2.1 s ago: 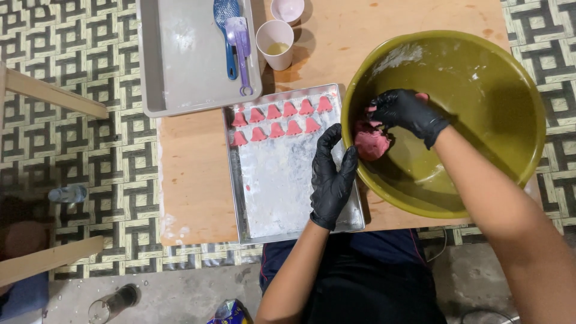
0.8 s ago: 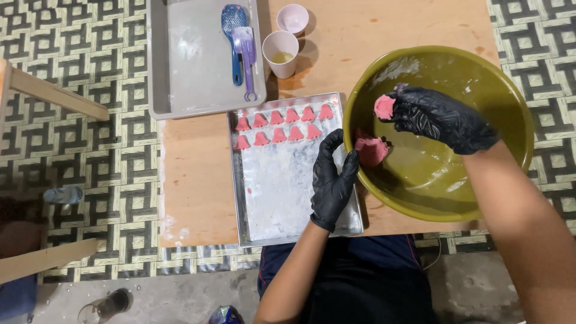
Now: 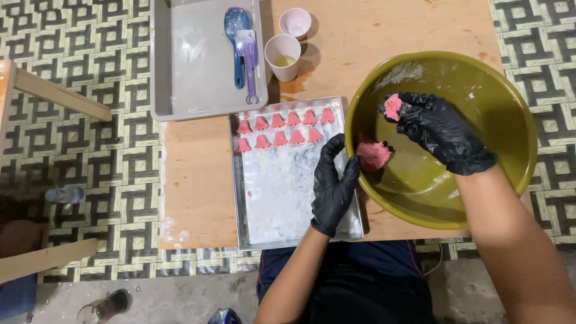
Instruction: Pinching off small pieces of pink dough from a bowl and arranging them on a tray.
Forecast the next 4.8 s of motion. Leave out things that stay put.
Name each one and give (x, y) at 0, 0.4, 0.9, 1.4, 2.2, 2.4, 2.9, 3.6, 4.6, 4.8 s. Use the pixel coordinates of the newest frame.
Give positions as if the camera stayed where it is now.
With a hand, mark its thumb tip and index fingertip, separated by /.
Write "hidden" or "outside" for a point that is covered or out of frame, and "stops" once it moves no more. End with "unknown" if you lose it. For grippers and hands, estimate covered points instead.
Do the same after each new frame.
small pink dough ball: (392, 106) (399, 94) (409, 89) (406, 93) (395, 97) (406, 101) (397, 108) (381, 146) (414, 101) (426, 94)
right hand: (406, 110)/(394, 101) (404, 114)/(396, 85) (410, 117)/(403, 83) (422, 99)/(407, 72) (395, 122)/(387, 101) (410, 97)/(400, 89) (403, 109)/(389, 101) (380, 151)/(379, 146) (420, 93)/(409, 94) (435, 77)/(417, 79)

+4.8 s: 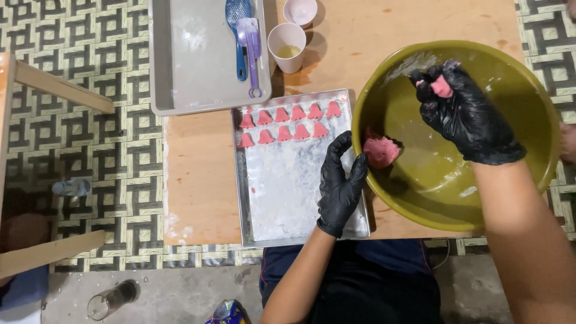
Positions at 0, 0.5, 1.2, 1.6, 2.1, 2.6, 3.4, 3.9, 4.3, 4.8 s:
small pink dough ball: (441, 87) (452, 106) (448, 89) (412, 83) (439, 93) (420, 89) (422, 81) (425, 86) (428, 82) (410, 90)
left hand: (363, 160)/(350, 138) (367, 148)/(352, 132) (358, 156)/(348, 135) (358, 154)/(347, 135) (358, 153)/(345, 134) (357, 153)/(347, 134) (358, 152)/(347, 133) (357, 152)/(347, 133) (356, 152)/(344, 133) (354, 156)/(345, 137)
right hand: (452, 68)/(432, 70) (464, 60)/(454, 97) (459, 58)/(454, 78) (420, 77)/(403, 67) (448, 57)/(435, 95) (428, 76)/(413, 75) (430, 73)/(414, 64) (438, 63)/(423, 70) (432, 72)/(427, 76) (403, 110)/(394, 81)

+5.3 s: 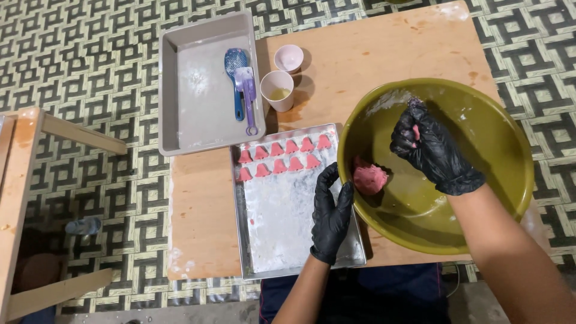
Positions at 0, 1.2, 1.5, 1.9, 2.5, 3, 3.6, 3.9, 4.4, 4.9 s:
small pink dough ball: (416, 131) (411, 113) (428, 119) (420, 116) (479, 113) (453, 118) (432, 111) (406, 135) (413, 144) (413, 138)
left hand: (349, 186)/(340, 169) (348, 187)/(340, 170) (352, 188)/(343, 171) (353, 189)/(343, 172) (352, 189)/(343, 171) (351, 189)/(341, 171) (352, 189)/(341, 170) (353, 189)/(344, 170) (358, 179)/(346, 165) (359, 181)/(347, 166)
right hand: (412, 102)/(406, 124) (413, 135)/(417, 108) (437, 101)/(421, 107) (429, 103)/(414, 101) (504, 90)/(483, 101) (466, 93)/(448, 124) (434, 113)/(425, 104) (400, 142)/(402, 134) (404, 136)/(402, 127) (381, 185)/(374, 171)

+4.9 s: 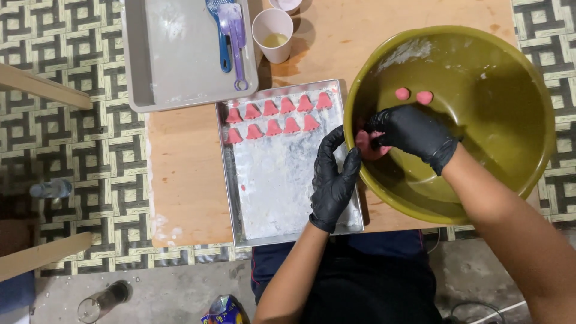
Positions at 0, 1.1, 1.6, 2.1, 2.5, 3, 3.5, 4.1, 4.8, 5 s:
olive green plastic basin: (449, 124) (445, 123) (446, 123) (449, 123) (450, 125) (451, 126) (448, 126) (430, 138) (425, 134) (440, 131)
small pink dough ball: hidden (380, 122) (375, 122) (378, 119) (397, 102) (402, 109) (382, 109) (401, 113) (481, 124) (443, 148)
left hand: (360, 145)/(345, 128) (358, 148)/(344, 130) (359, 149)/(344, 131) (359, 147)/(345, 129) (356, 154)/(343, 132) (355, 154)/(343, 133) (355, 148)/(342, 130) (364, 184)/(345, 149) (364, 173)/(342, 140) (364, 173)/(342, 138)
right hand: (378, 148)/(372, 133) (382, 133)/(377, 120) (370, 134)/(364, 121) (376, 128)/(373, 118) (410, 96)/(393, 100) (401, 97)/(390, 101) (393, 100)/(384, 92) (396, 117)/(386, 105) (494, 87)/(481, 108) (437, 129)/(433, 143)

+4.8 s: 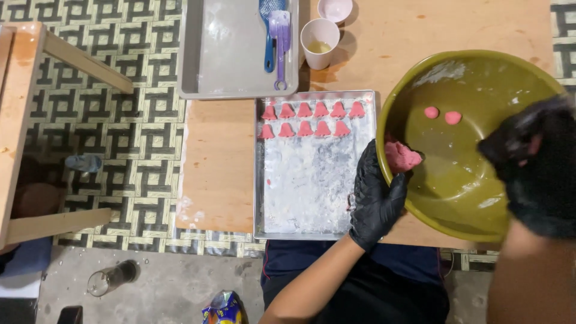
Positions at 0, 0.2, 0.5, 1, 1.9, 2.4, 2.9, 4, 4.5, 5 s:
olive green plastic basin: (475, 146) (491, 146) stops
small pink dough ball: (533, 146) (492, 163) (488, 132) (491, 163) (469, 134) (498, 181) (492, 145) (498, 176) (494, 153) (507, 134)
right hand: (553, 111)/(534, 130) (489, 143)/(481, 157) (503, 132)/(473, 112) (527, 125)/(512, 157) (482, 139)/(474, 114) (532, 127)/(517, 164) (530, 128)/(497, 119) (546, 130)/(522, 164) (534, 127)/(509, 129) (528, 127)/(504, 111)

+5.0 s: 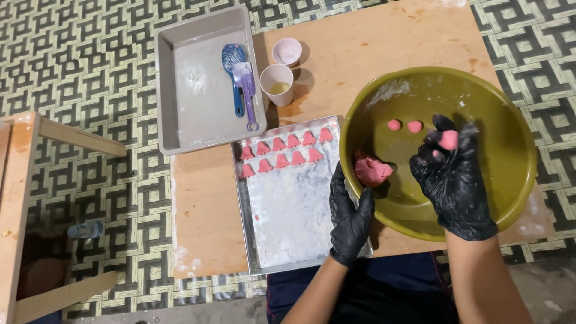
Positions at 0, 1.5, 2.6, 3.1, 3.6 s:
small pink dough ball: (448, 140) (448, 142) (422, 138) (442, 158) (441, 167)
right hand: (462, 131)/(441, 120) (473, 127)/(446, 128) (447, 135)/(425, 116) (462, 131)/(446, 147) (457, 132)/(442, 137)

